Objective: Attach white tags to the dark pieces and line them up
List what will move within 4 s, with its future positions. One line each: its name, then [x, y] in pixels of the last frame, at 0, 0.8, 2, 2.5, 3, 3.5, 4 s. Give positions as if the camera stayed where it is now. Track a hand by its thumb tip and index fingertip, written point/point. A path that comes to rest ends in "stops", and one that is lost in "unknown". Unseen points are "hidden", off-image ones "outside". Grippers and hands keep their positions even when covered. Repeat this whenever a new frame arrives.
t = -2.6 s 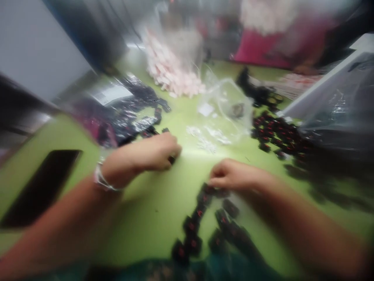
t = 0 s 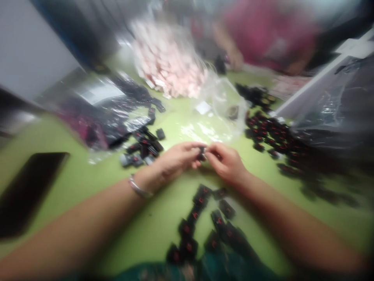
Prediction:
small black square piece: [202, 153] [202, 156] [196, 146] [201, 152] stops
left hand: [203, 153]/[208, 147] [203, 154]/[207, 148] [198, 143]/[199, 139] [205, 151]/[207, 147] stops
right hand: [207, 154]/[206, 158] [206, 154]/[211, 157] [211, 153]/[210, 154] [207, 147]/[208, 152] stops

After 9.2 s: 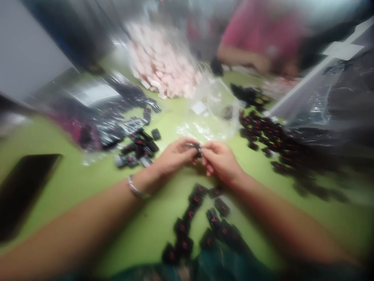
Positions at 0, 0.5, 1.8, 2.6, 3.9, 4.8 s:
small black square piece: [198, 151] [199, 154] [201, 188] stops
small black square piece: hidden hidden hidden [192, 153] [196, 153] [189, 140]
left hand: [198, 151]/[199, 145] [201, 155]/[201, 149] [164, 138]/[161, 138] [195, 143]/[192, 147] [197, 155]/[201, 144] [189, 141]/[189, 131]
right hand: [199, 149]/[202, 152] [201, 155]/[205, 155] [201, 181]/[209, 187] [217, 141]/[215, 143] [204, 152]/[200, 154] [215, 141]/[212, 143]

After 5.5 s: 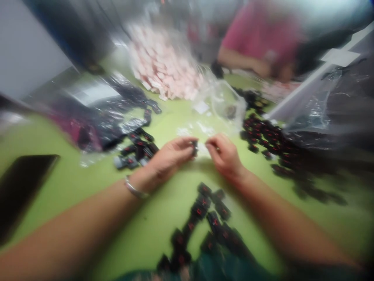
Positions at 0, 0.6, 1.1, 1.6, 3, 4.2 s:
small black square piece: [195, 148] [197, 152] [198, 154] [198, 151] [198, 155] [197, 151]
left hand: [197, 149]/[197, 140] [199, 153]/[201, 144] [199, 156]/[202, 146] [199, 154]/[201, 144] [201, 159]/[202, 150] [203, 157]/[202, 146]
right hand: [209, 144]/[207, 148] [203, 151]/[202, 155] [199, 151]/[205, 153] [200, 150]/[203, 156] [202, 156]/[206, 159] [199, 149]/[205, 158]

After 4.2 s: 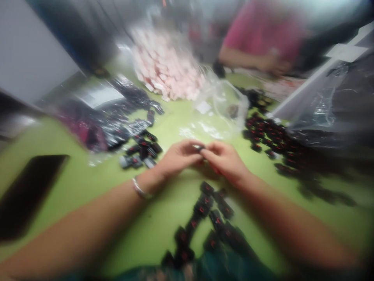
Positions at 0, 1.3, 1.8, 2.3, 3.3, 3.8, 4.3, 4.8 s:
small black square piece: hidden hidden [180, 152] [182, 152] [200, 153] [201, 154] [198, 149] [201, 153]
left hand: [205, 156]/[205, 145] [174, 162]/[187, 164] [184, 166]/[170, 168] [186, 172]/[184, 177] [201, 154]/[203, 146] [201, 153]/[203, 146] [201, 152]/[199, 143] [202, 155]/[201, 145]
right hand: [201, 148]/[207, 157] [207, 153]/[203, 155] [209, 151]/[206, 154] [206, 153]/[202, 155] [211, 149]/[210, 153] [207, 151]/[206, 155] [209, 157]/[200, 152] [208, 152]/[205, 154]

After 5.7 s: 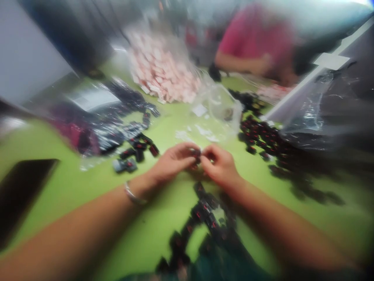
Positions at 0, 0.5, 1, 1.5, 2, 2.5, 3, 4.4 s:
small black square piece: [198, 156] [190, 146] [173, 136] [182, 140] [182, 141] [192, 148] [196, 153] [195, 154]
left hand: [198, 160]/[200, 150] [195, 149]/[192, 140] [179, 138]/[174, 131] [186, 144]/[183, 136] [187, 144]/[183, 136] [192, 149]/[194, 141] [197, 155]/[200, 146] [199, 158]/[199, 149]
right hand: [202, 158]/[204, 159] [210, 146]/[211, 150] [211, 152]/[208, 155] [208, 152]/[206, 154] [197, 157]/[196, 158] [205, 149]/[203, 153] [203, 152]/[200, 155] [199, 156]/[204, 159]

